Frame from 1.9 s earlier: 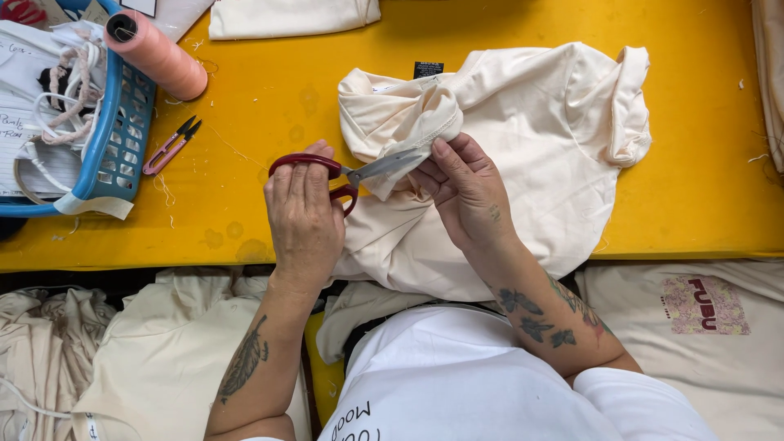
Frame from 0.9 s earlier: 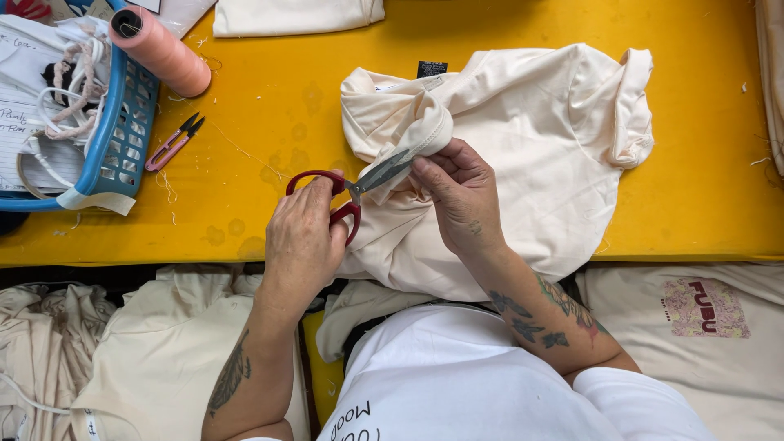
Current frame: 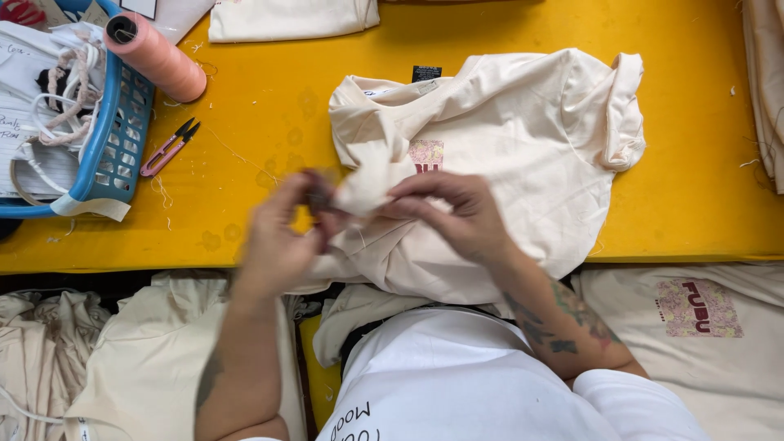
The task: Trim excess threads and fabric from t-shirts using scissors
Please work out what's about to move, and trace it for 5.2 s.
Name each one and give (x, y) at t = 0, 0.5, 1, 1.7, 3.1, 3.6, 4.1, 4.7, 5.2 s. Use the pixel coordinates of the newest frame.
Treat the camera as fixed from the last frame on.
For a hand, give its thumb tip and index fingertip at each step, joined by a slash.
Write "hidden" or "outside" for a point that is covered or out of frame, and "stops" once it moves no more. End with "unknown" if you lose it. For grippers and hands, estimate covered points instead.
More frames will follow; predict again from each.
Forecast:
cream FUBU t-shirt: (484, 172) (427, 189) (435, 199) (435, 214) (481, 127) (452, 185) stops
red-handled scissors: (321, 200) (209, 138) (202, 139) stops
left hand: (342, 218)/(331, 194) (200, 128)/(181, 123) (356, 101)/(367, 103) (321, 91)/(313, 67) (168, 87)/(153, 61) (394, 69)/(361, 62) (332, 63)/(330, 61) (341, 89)/(342, 76) (346, 113)/(349, 107)
right hand: (395, 206)/(392, 193) (500, 88)/(503, 77) (509, 141)/(507, 130) (576, 144)/(541, 136) unknown

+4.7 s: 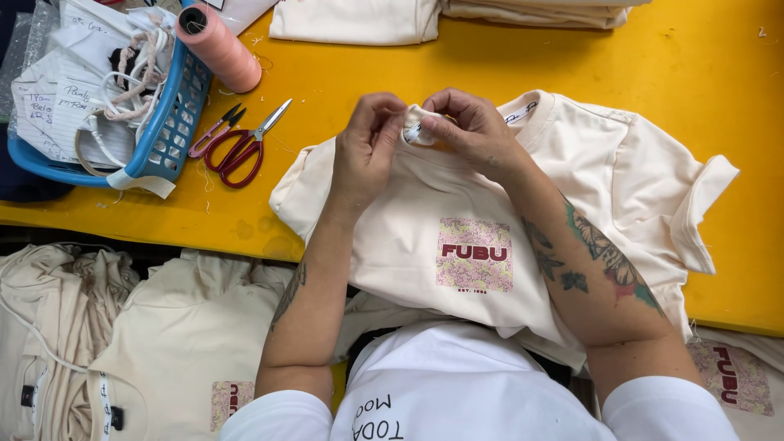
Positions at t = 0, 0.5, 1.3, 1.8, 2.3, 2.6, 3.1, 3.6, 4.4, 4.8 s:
cream FUBU t-shirt: (490, 220) (484, 223) (483, 226) (477, 222) (473, 229) (477, 227) stops
pink thread snips: (217, 131) (217, 131) (217, 131) (217, 131) (230, 118) (237, 101) (388, 188) (375, 178) (383, 177) (383, 178)
left hand: (394, 118)/(398, 106) (396, 143)/(401, 138) (396, 143)/(396, 143) (297, 113)/(302, 125) (229, 131)/(216, 124) (245, 106)/(243, 94) (391, 174)/(398, 165) (386, 187)/(375, 165) (393, 184)/(384, 170) (393, 184)/(385, 165)
right hand: (419, 129)/(416, 116) (411, 141)/(409, 137) (405, 145)/(405, 139) (411, 133)/(411, 128) (402, 151)/(404, 162) (403, 152)/(403, 163) (396, 158)/(394, 167) (397, 165)/(396, 158) (399, 166)/(398, 156) (403, 162)/(402, 153)

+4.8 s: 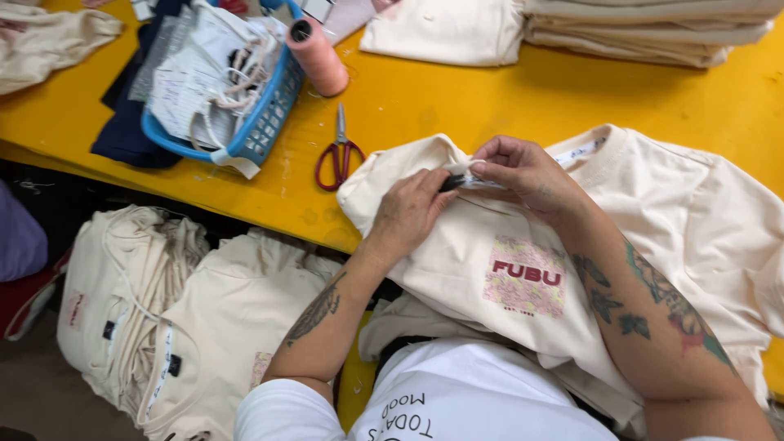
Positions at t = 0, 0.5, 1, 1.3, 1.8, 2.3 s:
cream FUBU t-shirt: (539, 245) (557, 241) (565, 249) (558, 246) stops
left hand: (455, 192)/(450, 173) (461, 191)/(456, 174) (464, 181)/(457, 154) (464, 178)/(470, 172) (463, 175)/(465, 169) (452, 179)/(440, 159)

